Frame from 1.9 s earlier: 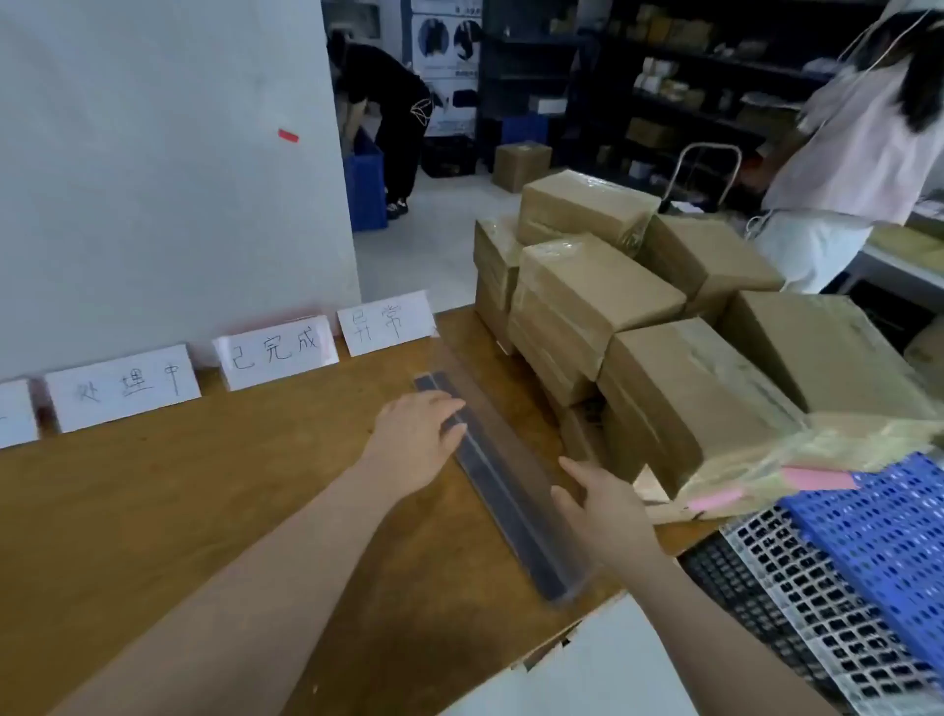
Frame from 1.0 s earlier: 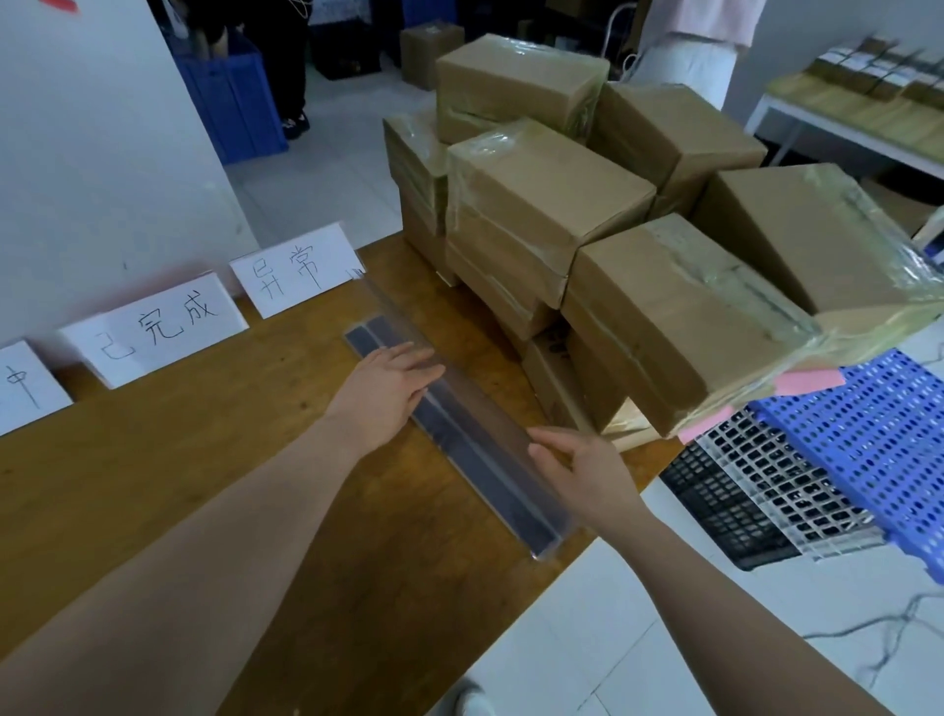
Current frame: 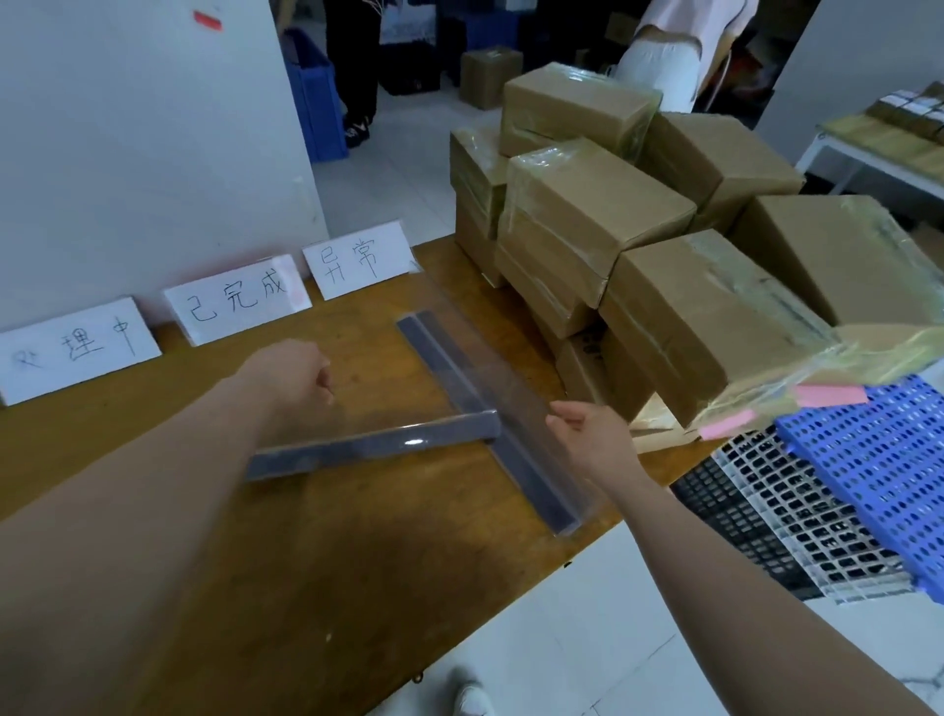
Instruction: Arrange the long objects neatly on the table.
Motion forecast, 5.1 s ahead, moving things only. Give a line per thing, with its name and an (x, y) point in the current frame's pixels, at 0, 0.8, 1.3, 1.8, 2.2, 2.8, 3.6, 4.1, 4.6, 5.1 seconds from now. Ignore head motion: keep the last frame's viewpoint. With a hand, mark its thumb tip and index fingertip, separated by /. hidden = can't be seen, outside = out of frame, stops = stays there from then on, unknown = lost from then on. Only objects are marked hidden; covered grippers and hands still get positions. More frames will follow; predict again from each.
clear plastic divider with dark strip: (372, 438) (322, 507) (224, 559) outside outside outside outside outside outside outside
clear plastic divider with dark strip: (494, 418) (496, 420) (410, 422) (194, 527) (68, 606) (2, 602) outside outside outside outside
left hand: (327, 398)/(325, 393) (276, 474)/(283, 474) (155, 532)/(162, 535) outside outside outside outside outside outside outside
right hand: (549, 417)/(548, 401) (543, 403)/(536, 397) (443, 407)/(441, 399) (179, 526)/(181, 512) (7, 621)/(14, 603) outside outside outside outside outside

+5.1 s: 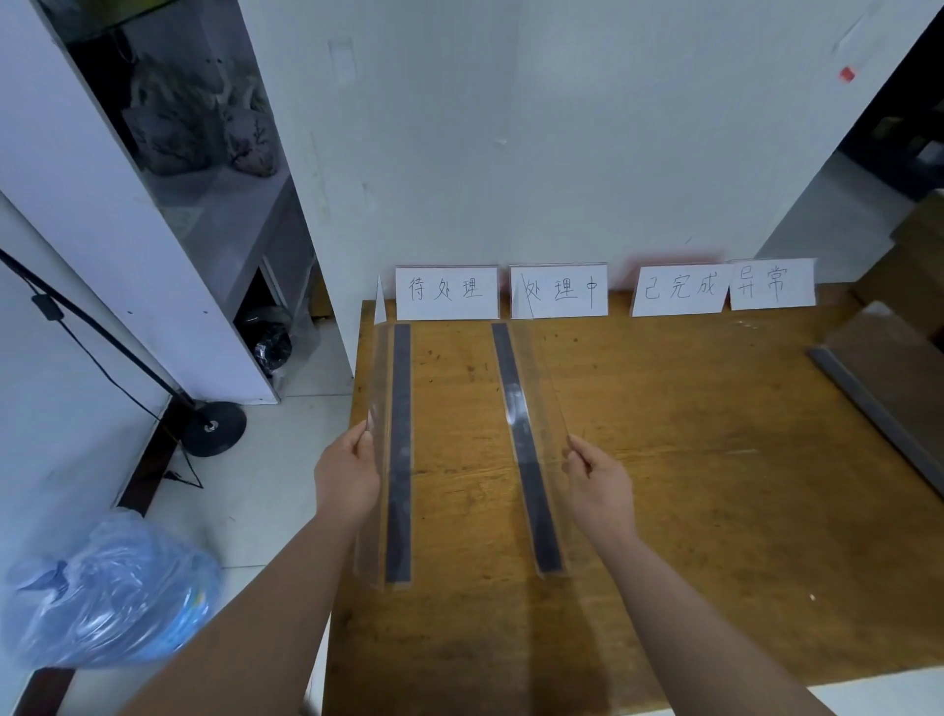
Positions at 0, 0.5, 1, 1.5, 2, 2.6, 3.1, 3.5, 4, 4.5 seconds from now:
clear plastic divider with dark strip: (885, 413) (885, 413) (885, 413) (885, 413) (885, 413) (885, 413) (885, 413) (885, 413) (885, 413) outside
left hand: (361, 431)/(367, 417) (368, 431)/(362, 419) (375, 429)/(359, 417) (452, 394)/(426, 357) (756, 430)/(731, 384) outside outside outside outside outside
right hand: (575, 452)/(575, 432) (573, 451)/(579, 427) (572, 450)/(589, 423) (627, 435)/(643, 407) (923, 515)/(935, 483) outside outside outside outside outside

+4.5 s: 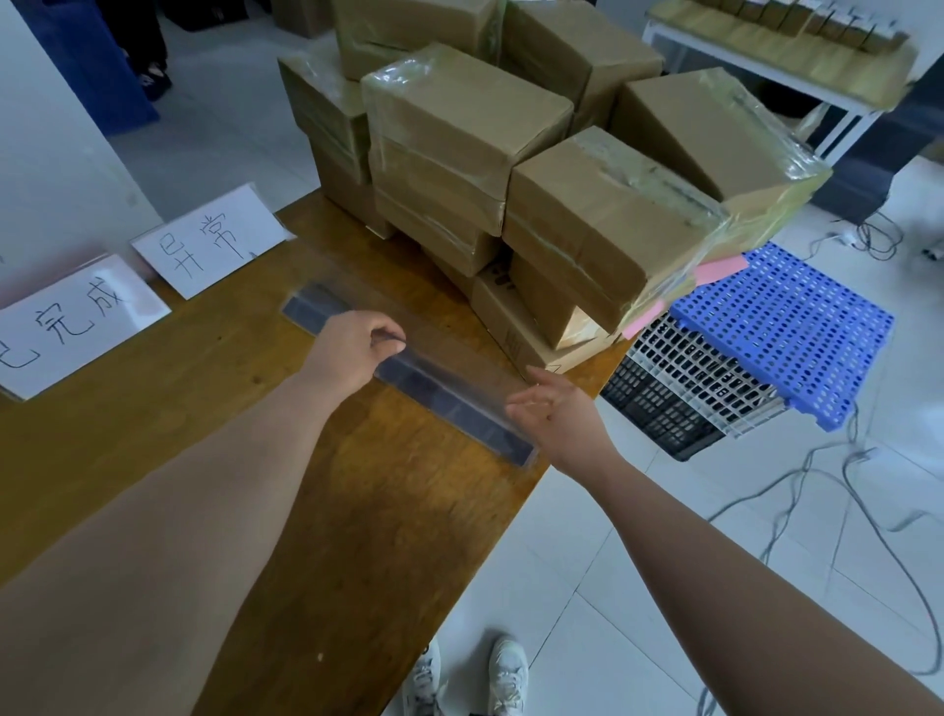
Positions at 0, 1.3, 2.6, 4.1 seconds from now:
clear plastic divider with dark strip: (413, 375) (246, 508) (82, 585) (60, 575)
left hand: (398, 341)/(402, 338) (56, 571)/(35, 546) outside outside
right hand: (509, 402)/(501, 402) (298, 502)/(299, 507) (56, 662)/(74, 613) (101, 586)/(143, 495)

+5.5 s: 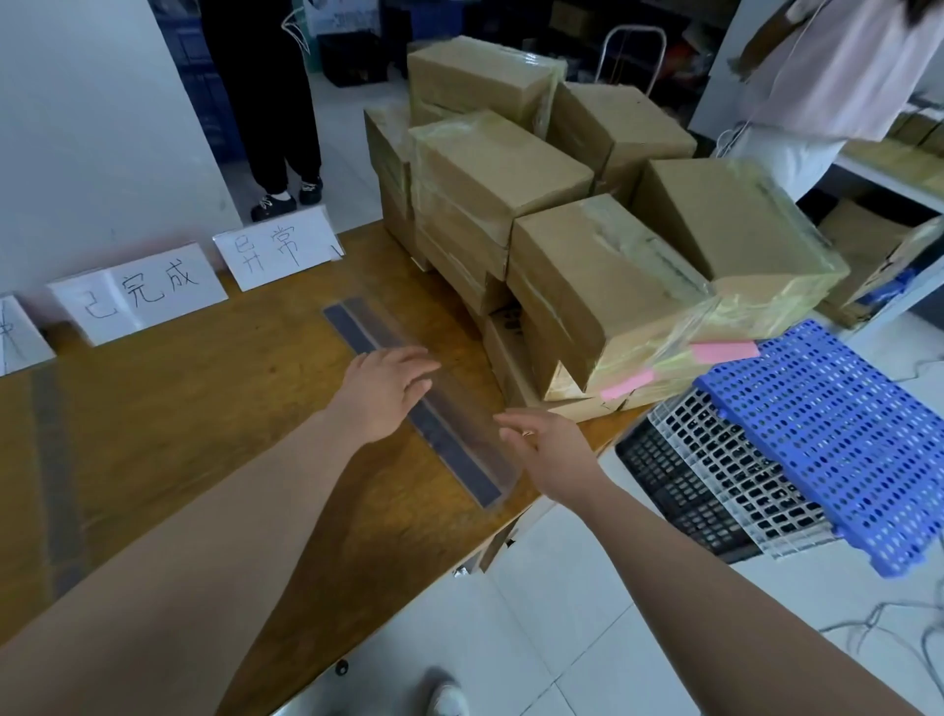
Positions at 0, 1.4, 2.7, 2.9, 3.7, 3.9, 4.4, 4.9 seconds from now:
clear plastic divider with dark strip: (423, 409) (414, 408) (248, 421) (249, 420) (234, 427) stops
left hand: (425, 379)/(438, 362) (398, 396)/(410, 365) (15, 494)/outside (6, 501)/outside (12, 518)/outside (19, 513)/outside (27, 437)/outside (263, 376)/(235, 352)
right hand: (504, 429)/(494, 415) (450, 430)/(444, 431) (289, 420)/(301, 423) (293, 422)/(304, 424) (288, 433)/(304, 420) (292, 432)/(310, 408) (296, 419)/(325, 391) (455, 400)/(473, 370)

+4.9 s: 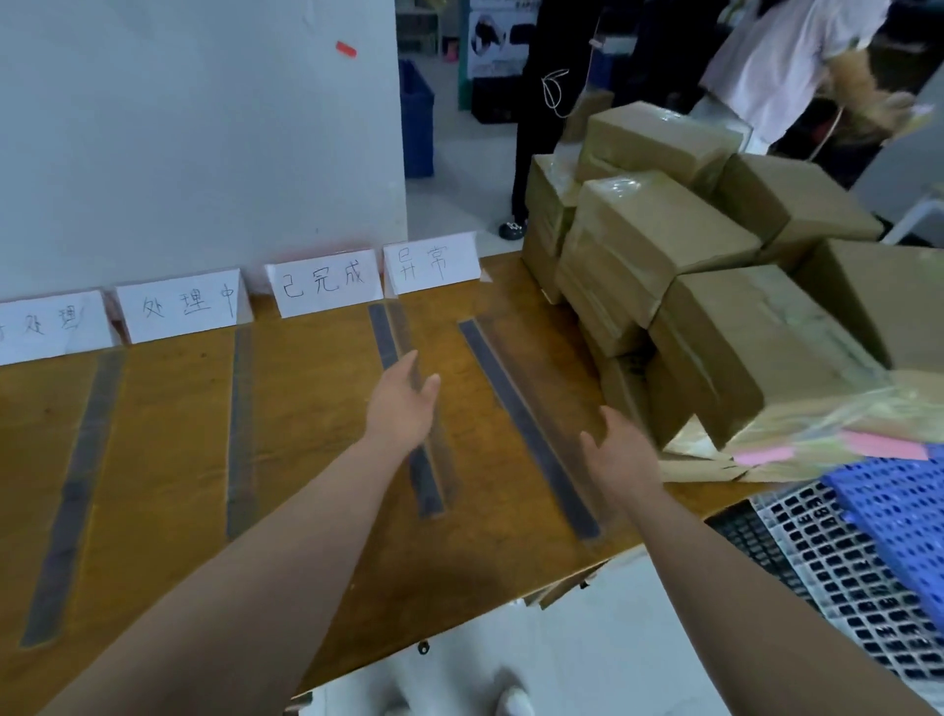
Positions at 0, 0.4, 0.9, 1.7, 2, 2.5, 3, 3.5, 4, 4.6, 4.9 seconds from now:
clear plastic divider with dark strip: (392, 354) (392, 354) (409, 381) (410, 383) (409, 381) (410, 379) (412, 379) (415, 380) (418, 377) (420, 376) (428, 383)
clear plastic divider with dark strip: (531, 422) (562, 416) (576, 380) (572, 362) (570, 357) (571, 356) (568, 357) (572, 358) (568, 356) (572, 356) (604, 364)
left hand: (434, 371)/(411, 346) (460, 381)/(429, 362) (448, 382)/(425, 362) (438, 388)/(418, 370) (436, 385)/(416, 370) (437, 386)/(418, 368) (435, 386)/(419, 370) (436, 387)/(419, 370) (434, 388)/(418, 369) (433, 387)/(415, 370) (438, 366)/(414, 344)
right hand: (585, 429)/(603, 404) (615, 430)/(603, 429) (607, 397)/(594, 396) (600, 377)/(590, 371) (597, 372)/(590, 364) (600, 367)/(588, 363) (599, 369)/(589, 360) (597, 371)/(590, 345) (599, 372)/(589, 341) (596, 368)/(590, 342) (589, 353)/(589, 324)

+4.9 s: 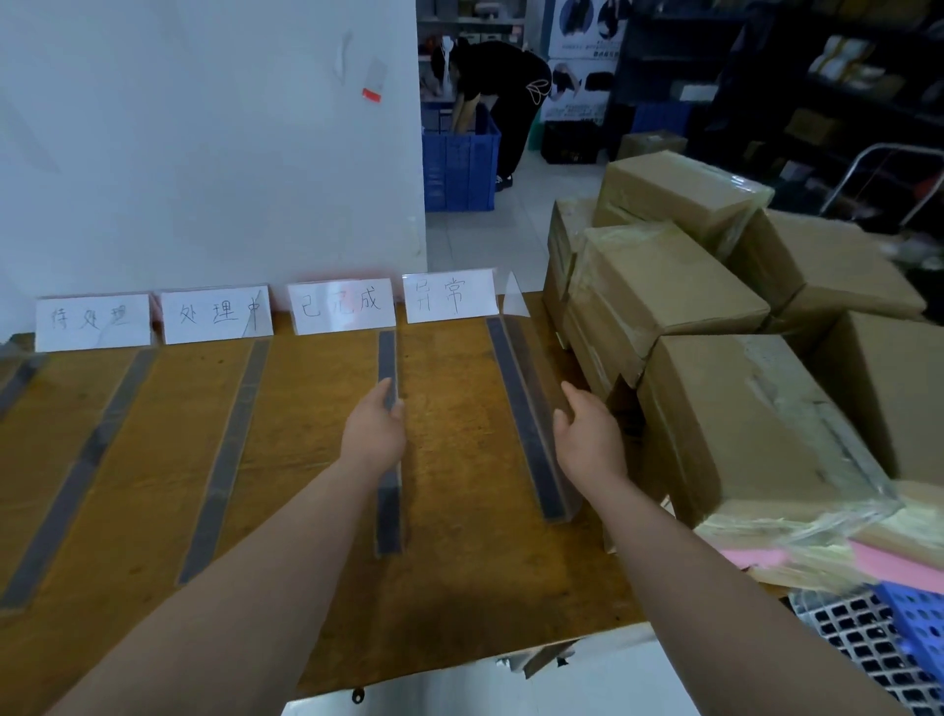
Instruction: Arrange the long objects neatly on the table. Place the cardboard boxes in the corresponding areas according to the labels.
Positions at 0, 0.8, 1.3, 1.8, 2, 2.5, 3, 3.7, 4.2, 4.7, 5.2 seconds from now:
taped cardboard box with pink label: (760, 435) (760, 435) (771, 452) (791, 460) (778, 436) (634, 473) (415, 436) outside outside outside outside
left hand: (400, 399)/(385, 375) (615, 312)/(594, 273) (755, 419)/(689, 395) (739, 426)/(668, 398) (707, 437)/(629, 399) (614, 459)/(573, 437) (300, 486)/(291, 430) outside outside outside outside
right hand: (562, 405)/(569, 374) (753, 368)/(769, 333) (839, 432)/(821, 437) (880, 424)/(841, 376) (853, 404)/(858, 317) (721, 379)/(665, 374) (476, 431)/(465, 397) (53, 449)/(98, 426) outside outside (3, 367)/(31, 353)

